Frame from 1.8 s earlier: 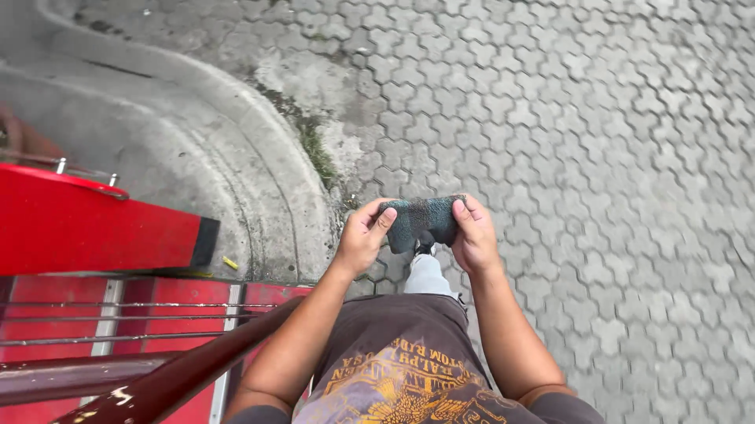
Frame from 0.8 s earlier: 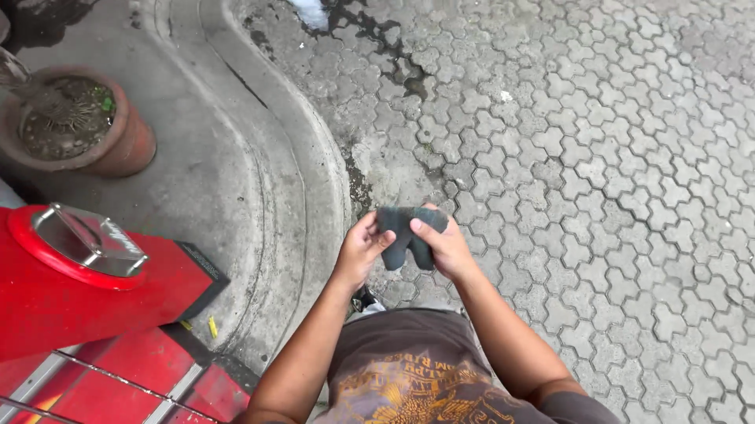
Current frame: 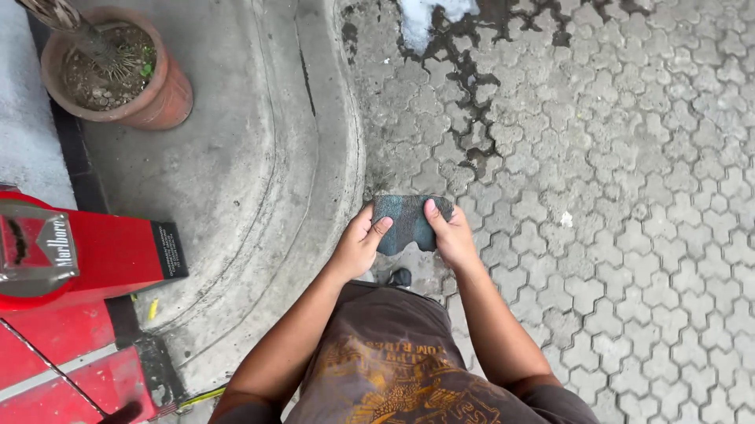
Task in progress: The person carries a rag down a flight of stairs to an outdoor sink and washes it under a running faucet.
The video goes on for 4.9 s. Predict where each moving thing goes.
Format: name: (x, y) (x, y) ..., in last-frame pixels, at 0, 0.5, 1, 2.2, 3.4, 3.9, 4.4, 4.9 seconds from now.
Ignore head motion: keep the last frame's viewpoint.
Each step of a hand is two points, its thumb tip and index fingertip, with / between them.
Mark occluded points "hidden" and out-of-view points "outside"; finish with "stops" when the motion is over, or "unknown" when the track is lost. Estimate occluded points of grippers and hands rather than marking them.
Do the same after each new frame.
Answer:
gray-teal striped rag: (409, 221) (418, 88) outside outside outside outside outside outside
left hand: (390, 219)/(400, 205) (400, 75)/(404, 70) outside outside outside outside outside outside
right hand: (429, 205)/(416, 217) (431, 83)/(424, 84) outside outside outside outside outside outside

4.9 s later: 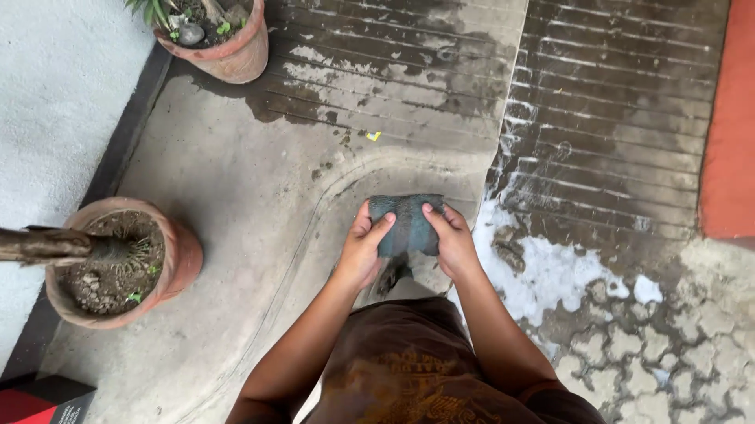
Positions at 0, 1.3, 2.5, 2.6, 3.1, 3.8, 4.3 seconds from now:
gray-teal striped rag: (406, 224) outside outside outside outside outside outside
left hand: (391, 215)/(391, 201) outside outside outside outside outside outside
right hand: (428, 207)/(418, 206) outside outside outside outside outside outside

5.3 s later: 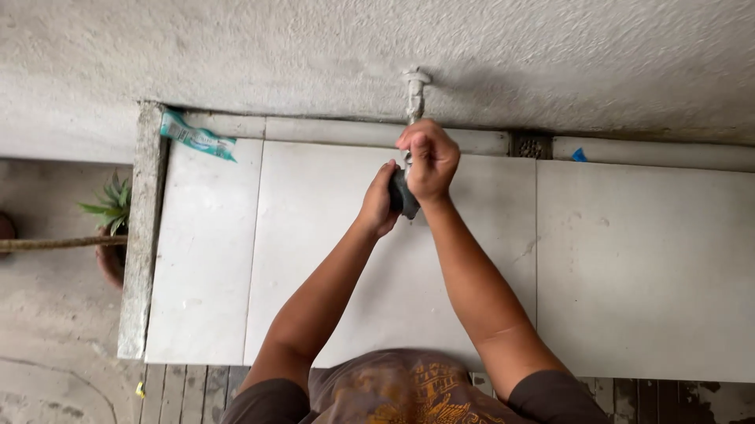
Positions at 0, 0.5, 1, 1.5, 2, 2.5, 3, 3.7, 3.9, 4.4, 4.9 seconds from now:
gray-teal striped rag: (402, 194) (393, 191) (395, 183) (383, 192) (387, 194) (400, 180) (414, 194) (406, 205) (398, 200) (402, 186) (393, 180)
left hand: (389, 162)/(401, 171) (374, 168)/(386, 174) (385, 167)/(391, 185) (375, 158)/(374, 162) (384, 165)/(391, 189) (387, 167)/(397, 166) (416, 180)/(414, 185) (399, 178)/(400, 202) (396, 176)/(408, 184) (385, 167)/(403, 173) (389, 142)/(388, 172)
right hand: (416, 135)/(408, 145) (406, 175)/(402, 175) (406, 168)/(404, 182) (398, 181)/(392, 185) (395, 180)/(388, 189) (413, 164)/(406, 176) (431, 168)/(416, 169) (422, 170)/(415, 181) (407, 178)/(406, 178) (420, 166)/(411, 163) (404, 181)/(394, 180)

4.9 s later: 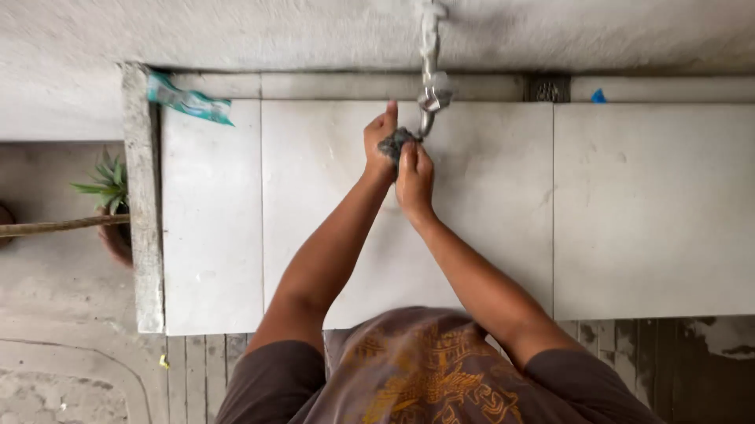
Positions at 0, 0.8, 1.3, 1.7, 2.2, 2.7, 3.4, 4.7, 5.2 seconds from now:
gray-teal striped rag: (398, 145) (391, 161) (423, 153) (410, 161) (405, 166) (398, 154) (391, 148) (416, 153) (402, 155)
left hand: (392, 104)/(392, 136) (387, 115)/(388, 143) (424, 137)/(429, 144) (406, 139)/(396, 122) (398, 138)/(390, 121) (385, 136)/(381, 131) (380, 120)/(388, 141) (405, 132)/(412, 147) (393, 118)/(400, 136)
right hand: (409, 144)/(398, 145) (400, 153)/(395, 166) (424, 129)/(421, 132) (436, 133)/(426, 141) (421, 135)/(419, 148) (396, 112)/(398, 125) (397, 152)/(391, 158) (420, 120)/(411, 131) (404, 128)/(401, 134)

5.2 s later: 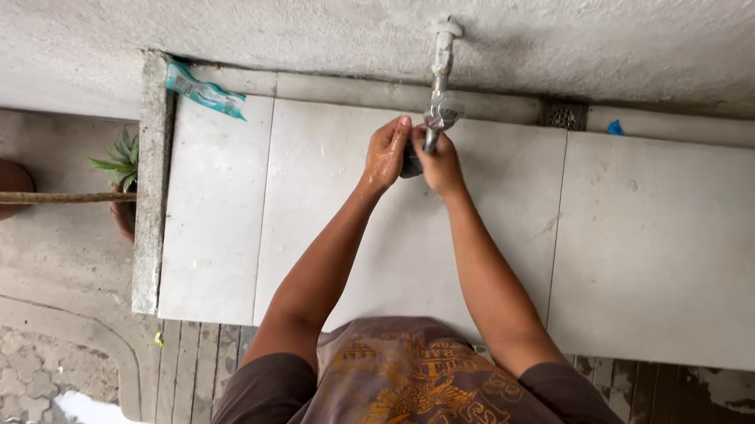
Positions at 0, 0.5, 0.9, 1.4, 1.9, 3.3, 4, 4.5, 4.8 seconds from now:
gray-teal striped rag: (412, 158) (399, 156) (423, 163) (421, 152) (409, 147) (390, 147) (380, 149) (390, 131) (371, 128)
left hand: (406, 120)/(412, 138) (394, 124)/(398, 151) (415, 135)/(419, 161) (405, 154)/(400, 133) (419, 175)/(392, 124) (385, 141)/(389, 136) (367, 119)/(376, 143) (366, 121)/(370, 123) (357, 108)/(369, 123)
right hand: (417, 131)/(414, 136) (408, 152)/(409, 166) (437, 136)/(427, 144) (446, 138)/(449, 129) (425, 125)/(413, 105) (395, 138)/(396, 128) (382, 134)/(380, 148) (401, 90)/(394, 104) (371, 147)/(376, 152)

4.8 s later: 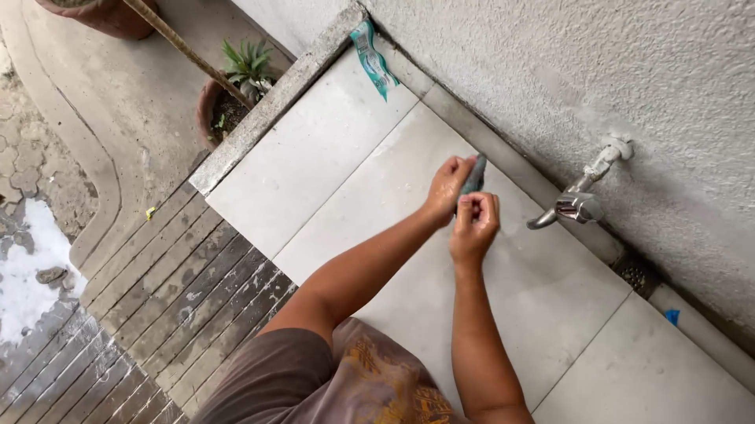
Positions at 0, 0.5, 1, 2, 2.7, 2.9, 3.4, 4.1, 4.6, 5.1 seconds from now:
gray-teal striped rag: (473, 180) (487, 204) (477, 198) (473, 197) (485, 211) (484, 202) (491, 209) (509, 210) (515, 231) (490, 237)
left hand: (471, 157)/(470, 174) (481, 187)/(476, 207) (480, 162)/(483, 178) (466, 168)/(465, 175) (495, 185)/(482, 213) (493, 176)/(478, 162) (500, 192)/(498, 209) (512, 222)/(527, 193) (527, 202)/(515, 231) (502, 214)/(505, 237)
right hand: (465, 196)/(465, 201) (504, 173)/(495, 169) (487, 191)/(478, 198) (503, 185)/(492, 191) (519, 172)/(493, 182) (499, 188)/(482, 191) (506, 183)/(500, 195) (566, 231)/(624, 202) (551, 202)/(590, 200) (528, 231)/(562, 209)

